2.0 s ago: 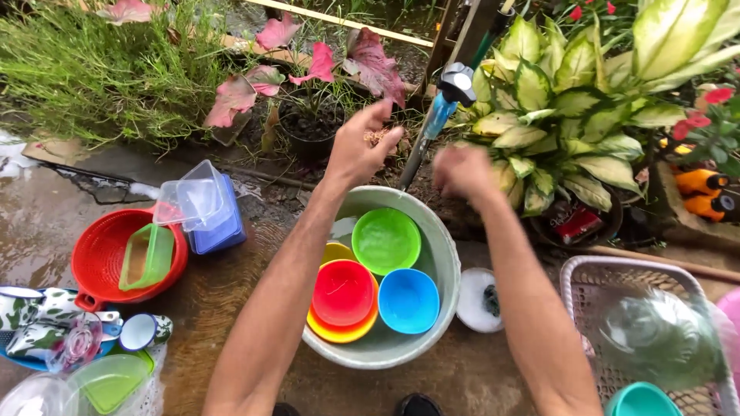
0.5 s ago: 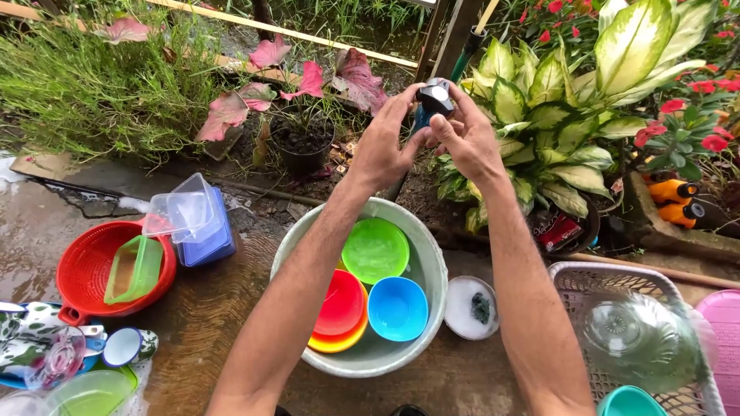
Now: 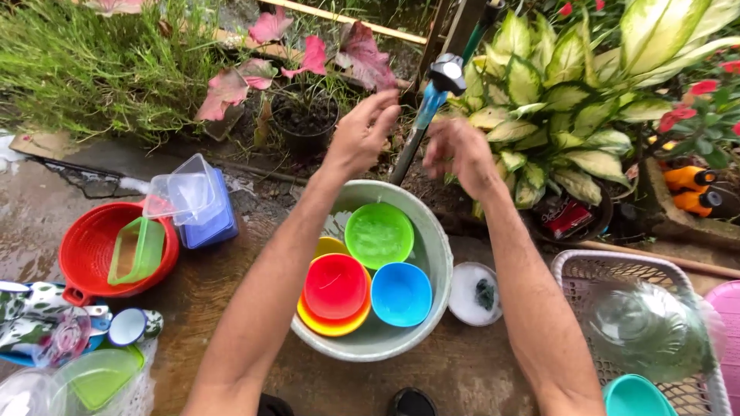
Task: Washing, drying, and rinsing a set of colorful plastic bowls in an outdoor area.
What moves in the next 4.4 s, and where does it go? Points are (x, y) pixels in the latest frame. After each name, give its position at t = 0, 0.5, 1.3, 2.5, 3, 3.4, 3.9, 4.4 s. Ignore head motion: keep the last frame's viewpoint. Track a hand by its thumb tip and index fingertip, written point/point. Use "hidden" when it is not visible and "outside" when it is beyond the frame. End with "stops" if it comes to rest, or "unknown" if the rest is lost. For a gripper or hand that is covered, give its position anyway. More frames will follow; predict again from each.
green plastic bowl: (379, 235) (374, 238) (390, 190) (383, 155) (375, 164) (372, 175) (413, 178) (382, 191)
left hand: (399, 109)/(399, 95) (321, 209)/(321, 203) (348, 192)/(349, 169) (354, 133)/(356, 126) (353, 142)/(348, 146) (364, 161)/(358, 152) (384, 162)/(388, 171) (348, 154)/(371, 180)
right hand: (451, 120)/(427, 127) (402, 248)/(411, 241) (430, 192)/(425, 195) (399, 199)/(382, 175) (403, 192)/(387, 187) (381, 217)/(375, 205) (389, 217)/(381, 211) (411, 216)/(402, 212)

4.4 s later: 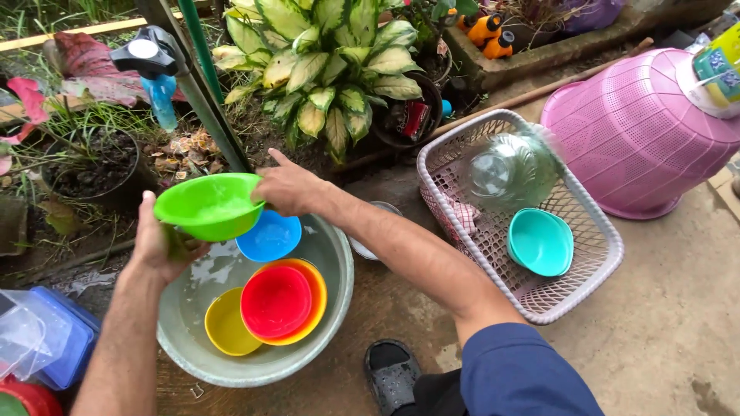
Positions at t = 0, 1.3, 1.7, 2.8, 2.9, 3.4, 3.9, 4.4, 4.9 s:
green plastic bowl: (212, 206) (219, 201) (252, 182) (210, 194) (209, 196) (214, 175) (219, 216) (223, 201) (209, 176)
left hand: (143, 192)/(201, 198) (167, 179)/(198, 188) (228, 183)/(220, 178) (169, 177)/(175, 177) (173, 182)/(181, 185) (170, 169)/(177, 168) (169, 196)/(199, 221) (180, 184)/(196, 196) (201, 176)/(181, 160)
right hand: (270, 205)/(260, 206) (275, 206)/(258, 209) (245, 231)/(229, 213) (259, 254)/(224, 234) (272, 232)/(230, 224) (257, 203)/(249, 203) (267, 200)/(220, 204) (281, 223)/(224, 220) (250, 216)/(241, 213)

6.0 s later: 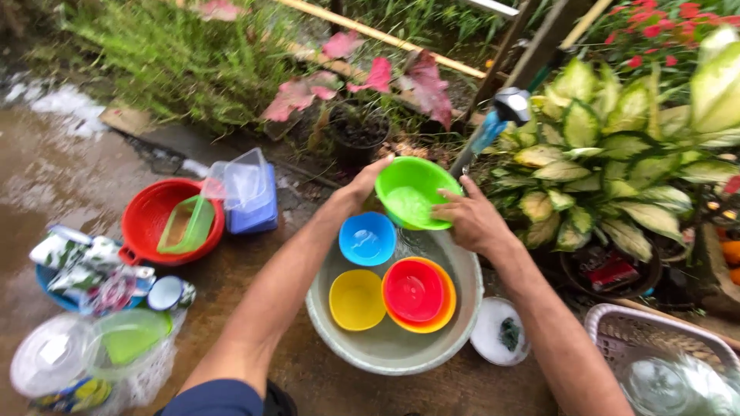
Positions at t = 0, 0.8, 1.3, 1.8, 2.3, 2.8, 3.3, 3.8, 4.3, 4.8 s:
green plastic bowl: (417, 193) (451, 204) (443, 180) (424, 186) (429, 201) (434, 196) (448, 200) (420, 209) (446, 203) (421, 206)
left hand: (394, 157)/(401, 172) (411, 190)/(431, 204) (411, 170)/(412, 150) (396, 165)/(394, 156) (408, 181)/(409, 193) (416, 177)/(415, 190) (443, 177)/(415, 174) (403, 171)/(398, 191) (446, 188)/(432, 170) (418, 173)/(413, 183)
right hand: (454, 222)/(431, 217) (465, 244)/(457, 222) (460, 226)/(439, 204) (446, 226)/(420, 208) (432, 265)/(409, 230) (458, 238)/(435, 218) (423, 231)/(437, 230) (456, 239)/(428, 216) (412, 239)/(415, 226) (429, 254)/(416, 235)

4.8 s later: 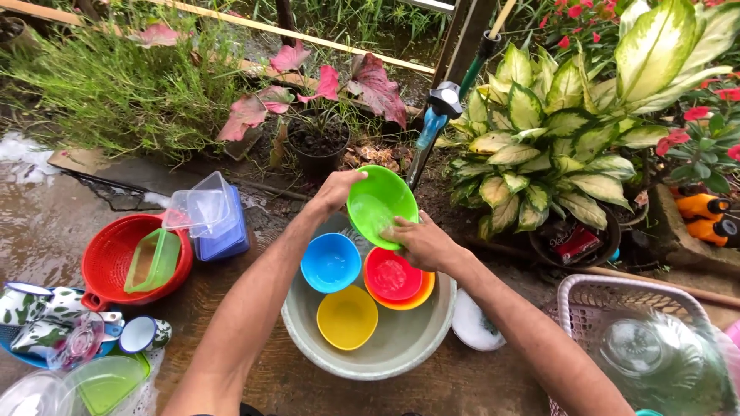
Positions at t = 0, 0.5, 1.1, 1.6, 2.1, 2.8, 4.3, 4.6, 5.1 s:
green plastic bowl: (382, 207) (399, 195) (406, 210) (411, 203) (404, 206) (394, 179) (380, 207) (400, 204) (397, 186)
left hand: (372, 175)/(370, 185) (393, 214)/(385, 208) (393, 207)/(387, 162) (392, 178)/(380, 199) (394, 179)/(393, 181) (370, 160)/(368, 149) (376, 197)/(352, 203) (392, 207)/(384, 213) (373, 171)/(364, 172)
right hand: (397, 252)/(382, 236) (432, 179)/(417, 186) (421, 189)/(422, 194) (425, 179)/(429, 171) (424, 185)/(422, 158) (370, 234)/(371, 205) (418, 206)/(409, 179) (422, 183)/(424, 175) (433, 188)/(430, 173)

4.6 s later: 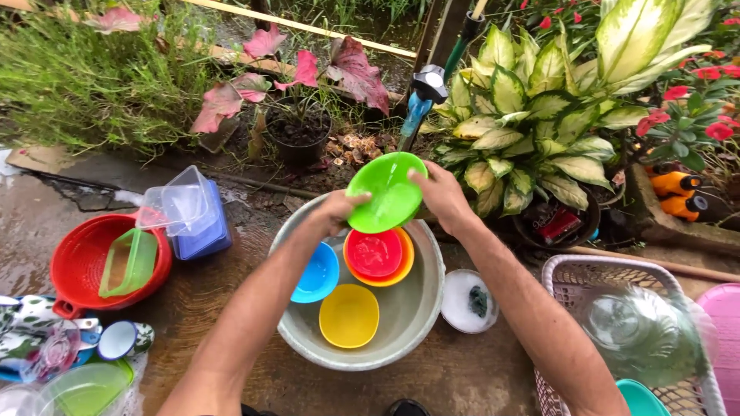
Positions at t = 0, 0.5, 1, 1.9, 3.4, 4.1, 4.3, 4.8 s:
green plastic bowl: (385, 193) (380, 174) (369, 172) (387, 200) (376, 188) (366, 153) (367, 162) (378, 201)
left hand: (377, 196)/(369, 202) (356, 160)/(347, 161) (343, 167)/(334, 153) (374, 191)/(359, 199) (344, 152)/(362, 165) (327, 152)/(340, 154) (333, 149)/(343, 154) (359, 160)/(360, 173)
right hand: (407, 171)/(408, 162) (418, 175)/(414, 160) (401, 180)/(400, 167) (414, 180)/(400, 165) (387, 142)/(374, 142) (360, 176)/(382, 135) (359, 178)/(368, 139) (401, 174)/(395, 164)

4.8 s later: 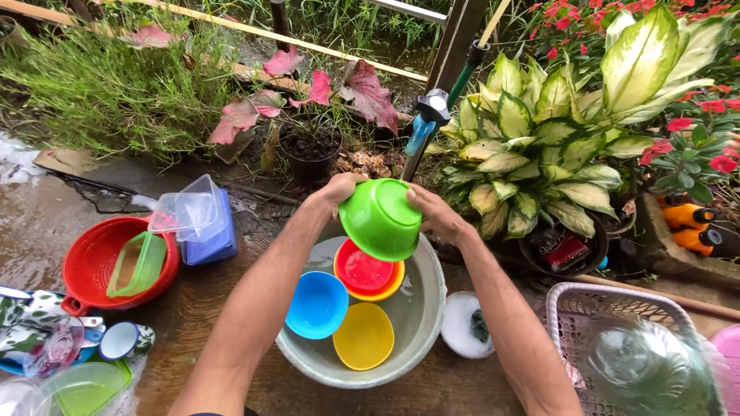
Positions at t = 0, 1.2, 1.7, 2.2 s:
green plastic bowl: (380, 217) (393, 213) (377, 258) (365, 259)
left hand: (365, 176)/(365, 188) (388, 182)/(386, 177) (352, 205)/(349, 198) (283, 309)/(294, 275)
right hand: (403, 191)/(399, 181) (428, 195)/(423, 199) (385, 279)/(378, 258) (433, 359)/(423, 343)

